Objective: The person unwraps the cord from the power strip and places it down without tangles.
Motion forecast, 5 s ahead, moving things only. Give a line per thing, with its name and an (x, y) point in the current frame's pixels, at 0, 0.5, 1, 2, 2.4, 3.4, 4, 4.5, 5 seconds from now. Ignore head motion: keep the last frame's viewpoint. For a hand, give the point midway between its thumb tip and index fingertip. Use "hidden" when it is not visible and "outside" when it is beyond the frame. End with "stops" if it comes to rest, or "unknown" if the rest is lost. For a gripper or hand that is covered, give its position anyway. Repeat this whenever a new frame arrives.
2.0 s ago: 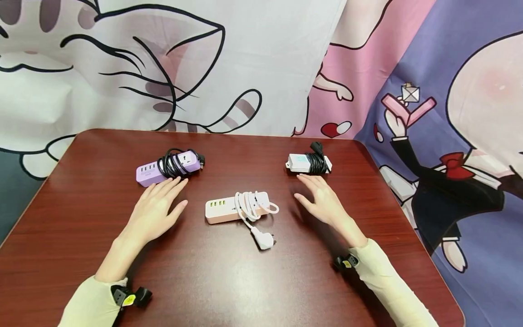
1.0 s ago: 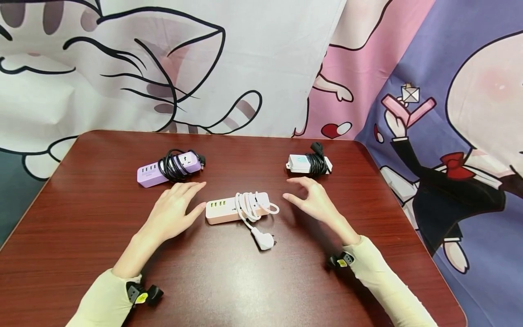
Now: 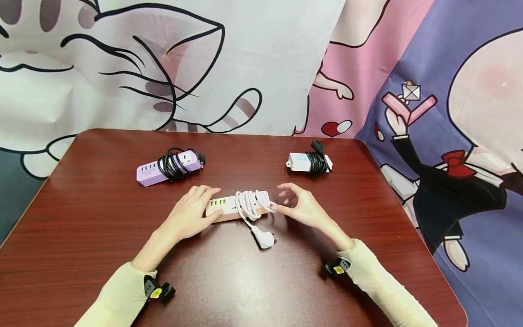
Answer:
left hand: (220, 201) (224, 204) (227, 206) (227, 208) (230, 206) stops
right hand: (275, 199) (275, 203) (279, 213) (266, 229) (261, 233) (257, 237) (257, 237) (259, 236) (261, 231)

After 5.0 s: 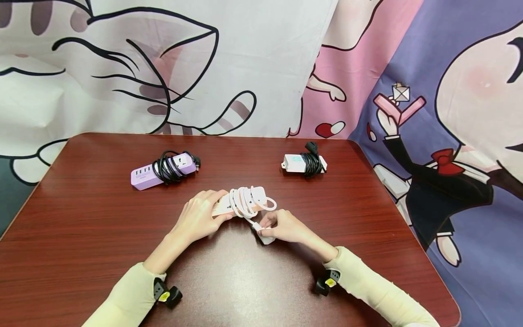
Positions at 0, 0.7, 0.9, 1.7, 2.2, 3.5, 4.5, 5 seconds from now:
right hand: (258, 232) (258, 220) (258, 218) (260, 212) (265, 208) (266, 198) (269, 195) (271, 197)

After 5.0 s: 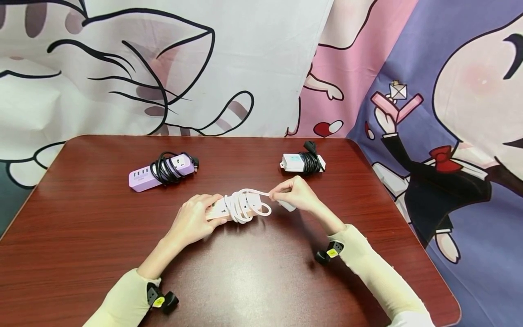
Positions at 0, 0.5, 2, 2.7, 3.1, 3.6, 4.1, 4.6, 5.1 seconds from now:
white and peach power strip with white cord: (232, 206) (230, 203) (223, 197) (223, 195) (223, 195) (223, 194) (223, 194) (224, 198) (227, 202)
left hand: (223, 210) (220, 207) (213, 203) (212, 201) (213, 202) (213, 201) (212, 199) (215, 203) (216, 206)
right hand: (270, 197) (271, 199) (283, 218) (286, 222) (287, 221) (289, 218) (288, 214) (288, 210) (289, 204)

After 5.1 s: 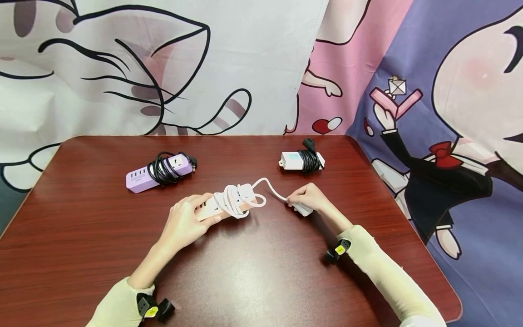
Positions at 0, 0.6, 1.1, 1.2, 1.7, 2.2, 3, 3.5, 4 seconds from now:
right hand: (288, 202) (287, 196) (285, 191) (284, 189) (284, 183) (282, 176) (284, 174) (289, 179) (294, 188)

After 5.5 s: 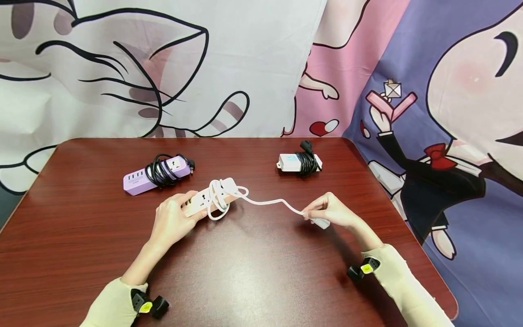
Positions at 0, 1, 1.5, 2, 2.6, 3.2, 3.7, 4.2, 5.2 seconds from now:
right hand: (304, 216) (309, 211) (313, 207) (317, 201) (316, 200) (313, 197) (303, 188) (275, 193) (253, 197)

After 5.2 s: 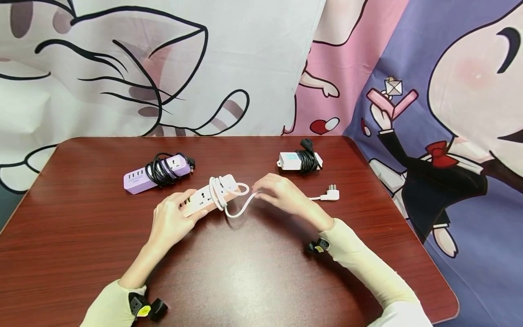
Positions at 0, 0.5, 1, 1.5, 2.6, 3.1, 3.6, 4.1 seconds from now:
right hand: (253, 196) (251, 204) (250, 211) (250, 212) (259, 184) (261, 177) (265, 175) (269, 177)

